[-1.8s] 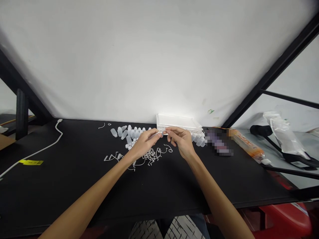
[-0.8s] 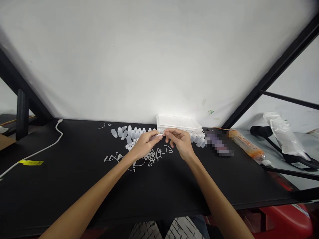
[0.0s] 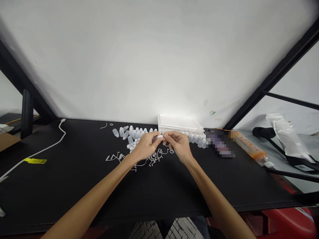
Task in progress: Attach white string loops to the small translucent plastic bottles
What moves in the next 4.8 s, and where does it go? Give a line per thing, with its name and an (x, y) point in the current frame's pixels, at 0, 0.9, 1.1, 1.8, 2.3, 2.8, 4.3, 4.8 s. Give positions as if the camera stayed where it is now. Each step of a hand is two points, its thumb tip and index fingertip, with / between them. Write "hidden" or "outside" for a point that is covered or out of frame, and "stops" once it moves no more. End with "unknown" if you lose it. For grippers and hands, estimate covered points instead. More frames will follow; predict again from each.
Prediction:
small translucent plastic bottle: (158, 137) (206, 141) (206, 143) stops
small translucent plastic bottle: hidden (163, 135) (163, 135) (163, 135) (163, 134) (158, 137) stops
white string loop: (171, 151) (171, 151) (171, 151) (171, 151) (171, 151) (171, 151) (167, 135) (165, 136)
left hand: (162, 137)/(159, 144) (162, 136)/(160, 139) (160, 134)/(157, 140) (151, 128)/(149, 132) (152, 130)/(149, 136) (162, 138)/(162, 134) (163, 141)/(163, 141) (162, 140)/(163, 140)
right hand: (164, 135)/(162, 136) (202, 136)/(200, 137) (203, 138)/(200, 138) (201, 127)/(202, 129) (166, 132)/(164, 130) (165, 134)/(164, 134) (166, 136)/(166, 136) (165, 136)/(162, 137)

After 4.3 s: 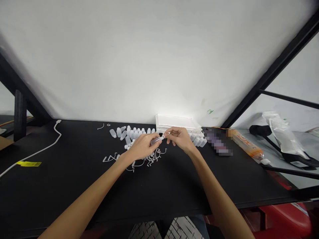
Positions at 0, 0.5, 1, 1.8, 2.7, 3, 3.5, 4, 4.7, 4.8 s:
small translucent plastic bottle: (157, 139) (155, 139) (155, 138) (155, 136) (154, 137) (155, 136) (154, 136) (152, 133) (141, 130) (141, 131)
white string loop: (165, 135) (163, 136) (162, 137) (161, 134) (160, 136) (160, 135) (160, 134) (159, 130) (149, 125) (149, 125)
left hand: (160, 141)/(161, 141) (159, 140)/(161, 140) (159, 139)/(161, 137) (158, 136)/(161, 134) (157, 136)/(162, 135) (157, 136)/(162, 134) (157, 135)/(162, 134) (156, 134)/(157, 132) (149, 125)/(148, 127) (150, 125)/(149, 128)
right hand: (164, 135)/(164, 136) (163, 136)/(159, 136) (161, 138)/(158, 136) (161, 136)/(158, 133) (160, 137)/(158, 135) (161, 136)/(159, 134) (160, 136)/(158, 133) (163, 131)/(160, 128) (150, 141)/(147, 141) (151, 141)/(149, 142)

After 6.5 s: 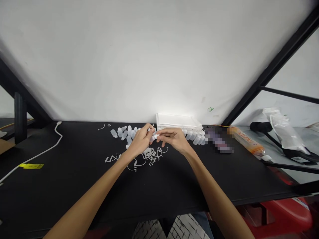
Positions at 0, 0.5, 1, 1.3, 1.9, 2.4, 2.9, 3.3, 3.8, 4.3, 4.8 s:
left hand: (155, 129)/(153, 133) (155, 129)/(153, 133) (156, 131)/(155, 135) (154, 129)/(153, 134) (155, 131)/(154, 134) (156, 131)/(156, 134) (155, 130)/(154, 134) (155, 133)/(154, 136) (159, 136)/(157, 140) (161, 131)/(160, 139) (162, 132)/(160, 140)
right hand: (158, 138)/(155, 135) (157, 139)/(155, 136) (156, 133)/(160, 145) (156, 136)/(154, 136) (155, 138)/(155, 139) (155, 137)/(156, 141) (154, 137)/(155, 142) (156, 136)/(159, 143) (161, 135)/(159, 135) (165, 129)/(164, 129) (164, 130)/(163, 130)

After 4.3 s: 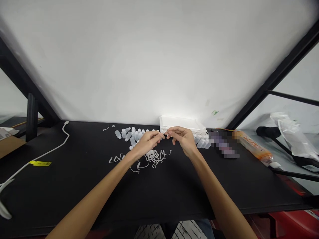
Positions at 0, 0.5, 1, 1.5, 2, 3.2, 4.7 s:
small translucent plastic bottle: (158, 136) (159, 136) (159, 136) (159, 136) (158, 136) (203, 139) hidden
left hand: (165, 134)/(164, 141) (166, 134)/(163, 142) (166, 135)/(162, 143) (165, 135)/(161, 143) (164, 136)/(162, 142) (157, 133)/(157, 135) (156, 133)/(155, 136)
right hand: (169, 132)/(168, 132) (167, 132)/(167, 133) (168, 132)/(167, 133) (167, 133)/(166, 134) (164, 134)/(163, 135) (201, 136)/(198, 137) (164, 135)/(161, 131)

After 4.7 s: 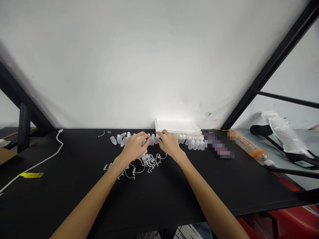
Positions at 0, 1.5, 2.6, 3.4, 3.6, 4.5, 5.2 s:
small translucent plastic bottle: (157, 139) (149, 139) (149, 138) (149, 139) (150, 139) (153, 139) (153, 140)
white string loop: (163, 157) (158, 155) (158, 142) (165, 135) (166, 133) (161, 137) (161, 139)
left hand: (151, 137)/(151, 140) (152, 138)/(152, 136) (152, 138)/(152, 136) (152, 138)/(152, 136) (152, 139)/(153, 137) (156, 139)/(160, 135) (156, 140)/(160, 139)
right hand: (159, 138)/(157, 134) (161, 154)/(157, 156) (162, 141)/(160, 140) (169, 133)/(164, 134) (168, 132)/(166, 132) (159, 137)/(158, 137) (159, 138)/(156, 137)

